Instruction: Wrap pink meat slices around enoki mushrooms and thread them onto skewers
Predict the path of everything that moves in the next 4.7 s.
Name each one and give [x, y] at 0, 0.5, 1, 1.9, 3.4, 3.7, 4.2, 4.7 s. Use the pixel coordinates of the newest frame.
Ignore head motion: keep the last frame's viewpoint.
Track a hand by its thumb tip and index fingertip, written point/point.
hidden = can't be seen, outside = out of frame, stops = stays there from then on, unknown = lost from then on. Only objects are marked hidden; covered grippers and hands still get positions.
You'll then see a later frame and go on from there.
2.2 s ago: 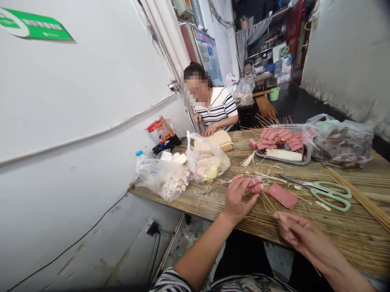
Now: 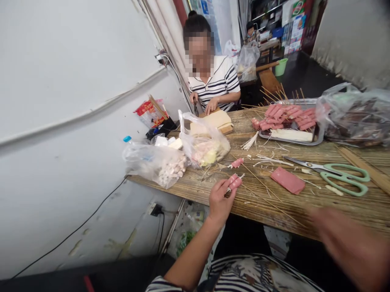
bamboo skewer: [313, 189] [263, 207] [260, 205] [262, 204] [262, 201] [262, 201] [261, 199] [260, 197]

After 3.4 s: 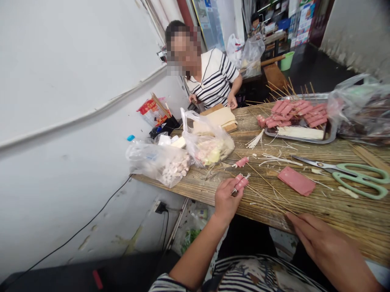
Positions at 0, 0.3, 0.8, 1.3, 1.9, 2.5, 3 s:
bamboo skewer: [269, 202] [269, 202] [268, 200] [267, 197] [263, 195] [260, 192] [257, 190]
right hand: [302, 229]/[286, 215] [304, 229]/[285, 215] [301, 226]/[284, 214] [288, 216]/[281, 213] [286, 211]/[279, 212] [279, 206]/[273, 208] [273, 203]/[267, 205]

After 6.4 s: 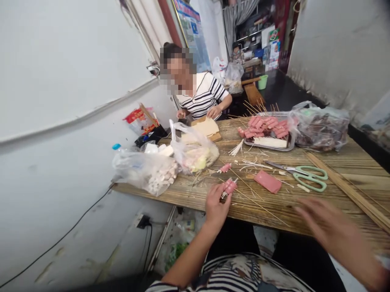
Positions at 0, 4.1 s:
skewer of pink meat and enoki rolls: [230, 187] [291, 164]
left hand: [229, 193]/[228, 184] [227, 180]/[231, 175]
right hand: [302, 212]/[295, 201] [274, 119]/[281, 122]

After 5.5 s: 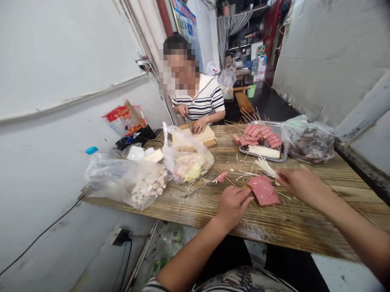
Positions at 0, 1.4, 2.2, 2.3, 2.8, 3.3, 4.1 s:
small bunch of enoki mushrooms: [268, 168] [287, 198] [303, 200] [308, 201] [331, 208] [324, 214] [311, 217]
left hand: [253, 198]/[252, 193] [216, 231]/[221, 223] [297, 203]/[298, 198] [302, 199]/[303, 195] [323, 210]/[321, 204] [320, 210]/[321, 204] [306, 212]/[311, 213]
right hand: [275, 177]/[281, 182] [262, 220]/[255, 213] [310, 201]/[305, 201] [317, 201]/[310, 200] [340, 211]/[324, 202] [335, 219]/[316, 209] [315, 218]/[307, 212]

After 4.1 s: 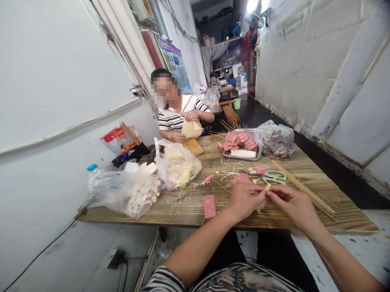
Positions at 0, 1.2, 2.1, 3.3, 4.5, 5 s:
small bunch of enoki mushrooms: [264, 193] hidden [239, 183] [194, 187] [205, 203] [207, 206]
left hand: [265, 191]/[269, 192] [244, 175]/[248, 175] [239, 185]/[245, 195] [196, 190]/[202, 185] [206, 208]/[211, 207] [208, 212]/[213, 210]

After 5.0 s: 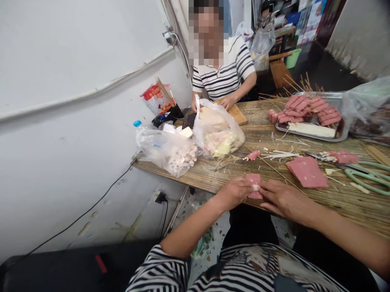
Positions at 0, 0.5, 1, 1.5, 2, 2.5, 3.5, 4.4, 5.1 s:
left hand: [253, 194]/[259, 192] [257, 194]/[259, 192] [257, 202]/[260, 193] [255, 188]/[257, 186] [255, 192]/[259, 189] [256, 191]/[256, 189] [257, 190]/[256, 188] [258, 188]/[255, 188] [255, 186]/[253, 189]
right hand: [261, 199]/[257, 195] [260, 194]/[256, 190] [261, 193]/[256, 192] [260, 186]/[258, 188] [259, 184]/[260, 190] [258, 192]/[254, 189] [252, 187]/[255, 192] [252, 186]/[256, 190] [255, 185]/[258, 185]

